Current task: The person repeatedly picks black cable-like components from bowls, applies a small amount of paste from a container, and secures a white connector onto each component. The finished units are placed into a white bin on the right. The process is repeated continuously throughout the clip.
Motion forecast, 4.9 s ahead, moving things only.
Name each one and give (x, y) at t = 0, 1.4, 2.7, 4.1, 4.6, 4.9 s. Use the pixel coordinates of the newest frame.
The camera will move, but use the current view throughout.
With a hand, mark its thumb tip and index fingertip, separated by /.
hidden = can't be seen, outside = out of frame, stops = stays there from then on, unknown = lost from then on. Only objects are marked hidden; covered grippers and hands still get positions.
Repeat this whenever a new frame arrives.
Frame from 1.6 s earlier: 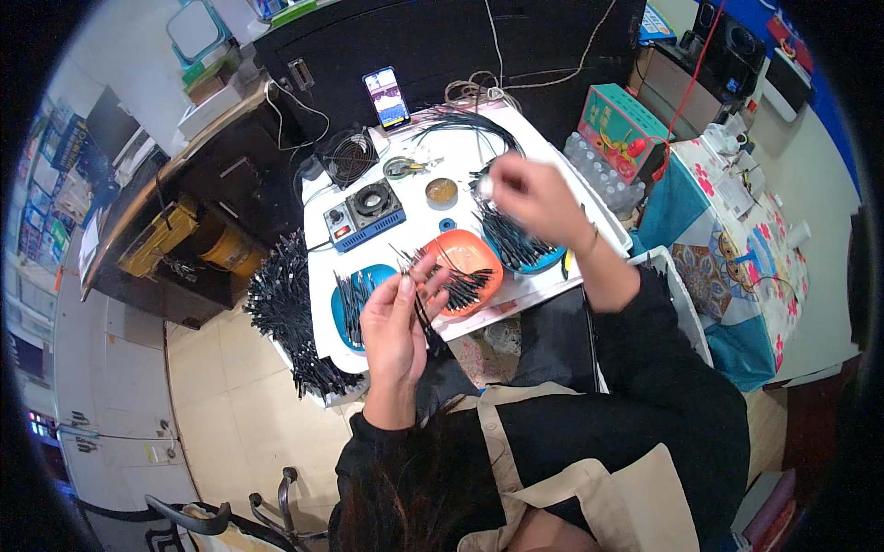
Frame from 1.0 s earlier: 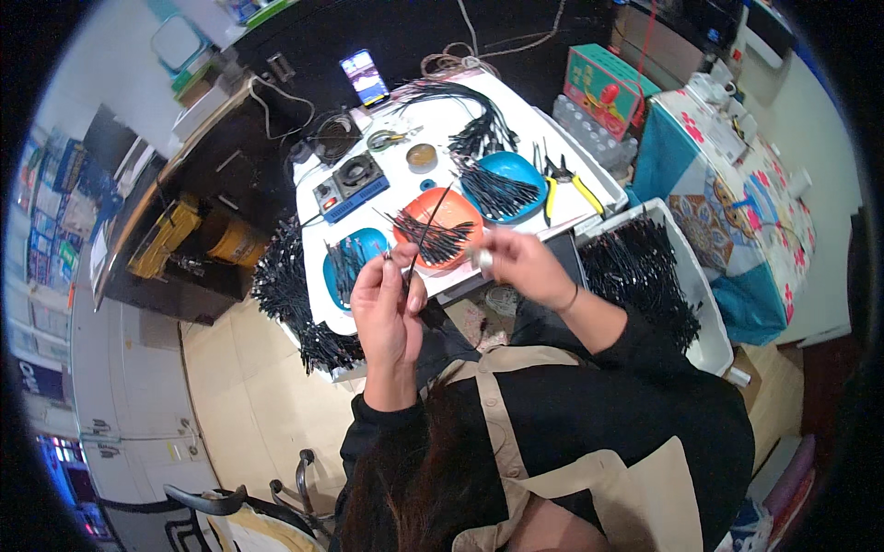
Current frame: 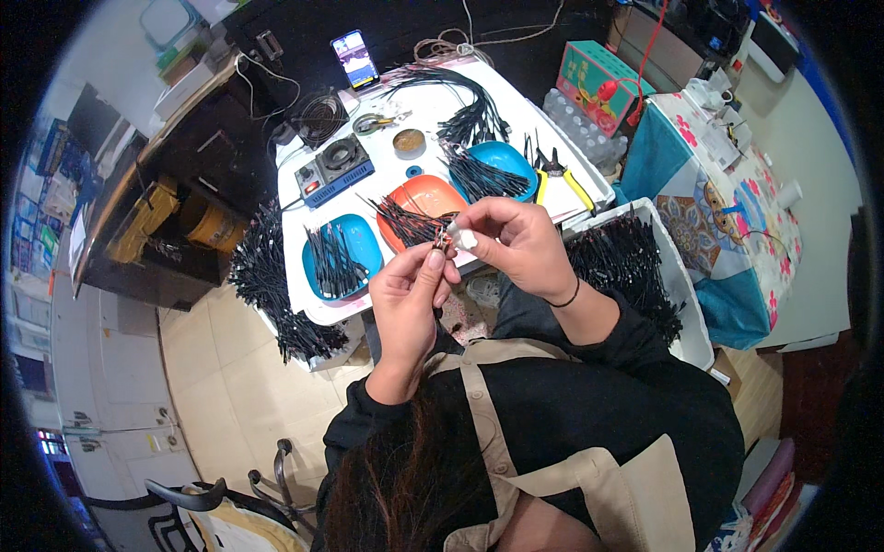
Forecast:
black multi-lead cable assembly: (441, 253) (452, 271) (458, 294) (456, 306) (458, 315) (451, 308)
left hand: (438, 253)/(450, 243) (449, 273)/(463, 268) (452, 294)/(464, 296) (454, 312)/(461, 308) (447, 317)/(455, 305) (436, 301)/(453, 297)
right hand: (464, 238)/(456, 229) (459, 247)/(442, 242) (494, 278)/(477, 255) (488, 293)/(478, 289) (486, 298)/(479, 285) (490, 281)/(477, 264)

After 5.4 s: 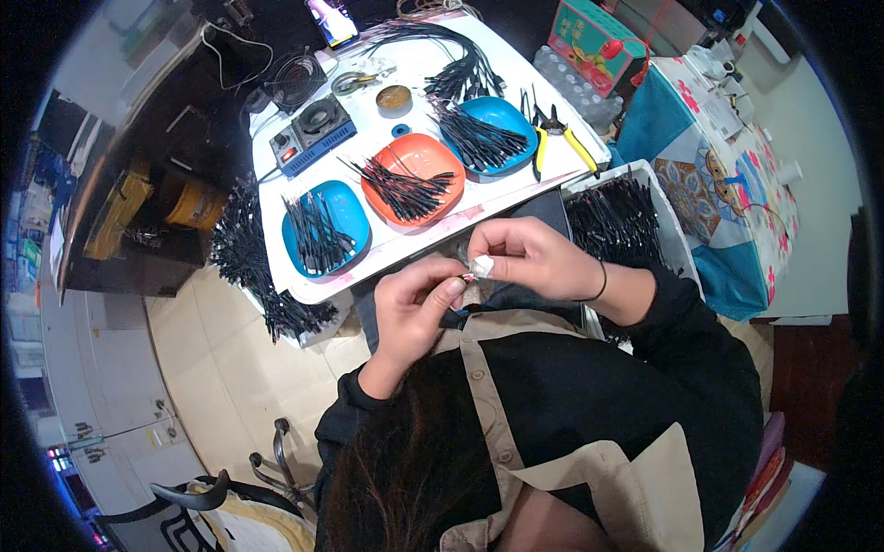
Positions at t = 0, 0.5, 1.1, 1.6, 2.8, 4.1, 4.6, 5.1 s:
black multi-lead cable assembly: (461, 282) (459, 296) (463, 304) (444, 266) (360, 118) (278, 160) (282, 160) (284, 155)
left hand: (459, 281)/(462, 273) (452, 292)/(458, 280) (443, 291)/(466, 285) (436, 269)/(440, 256) (387, 105)/(389, 99) (295, 125)/(298, 120) (300, 129)/(302, 123) (303, 120)/(302, 113)
right hand: (480, 273)/(478, 270) (485, 294)/(479, 270) (480, 289)/(478, 278) (475, 265)/(462, 242) (457, 244)/(449, 237) stops

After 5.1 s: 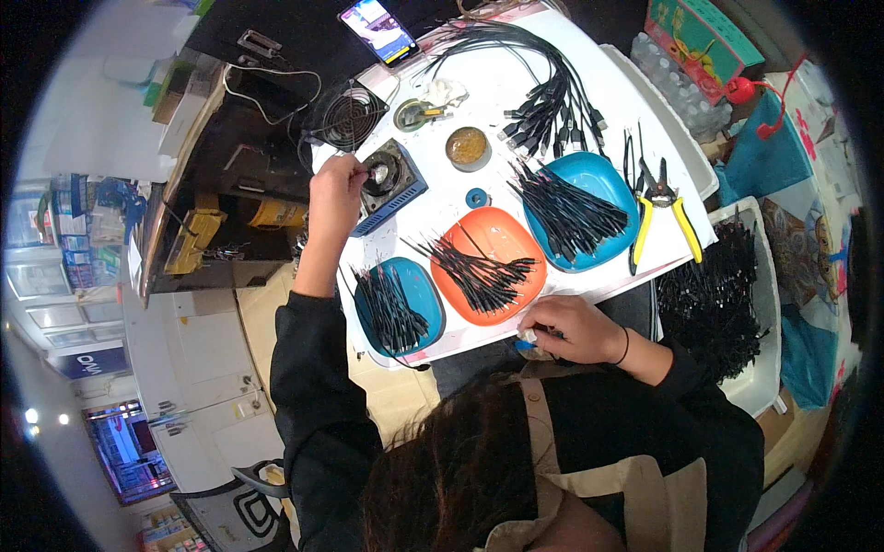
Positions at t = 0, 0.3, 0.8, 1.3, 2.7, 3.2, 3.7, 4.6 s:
black multi-lead cable assembly: (347, 221) (375, 266) (727, 351) (786, 352) hidden hidden hidden hidden
bunch of short black cables: (568, 211) (568, 211) (568, 211) (568, 211) (568, 211) (560, 208) (583, 158) (555, 165)
left hand: (362, 176)/(359, 169) (374, 243)/(372, 235) (628, 372)/(638, 321) (606, 365)/(611, 359) (386, 338)/(389, 331) (387, 335)/(390, 328) (397, 336)/(401, 329) (397, 342)/(400, 336)
right hand: (533, 337)/(529, 328) (525, 338)/(510, 319) (702, 395)/(682, 385) (792, 300)/(789, 303) (571, 174)/(582, 165) (537, 194)/(558, 184) (566, 162)/(578, 152) (553, 185)/(570, 162)

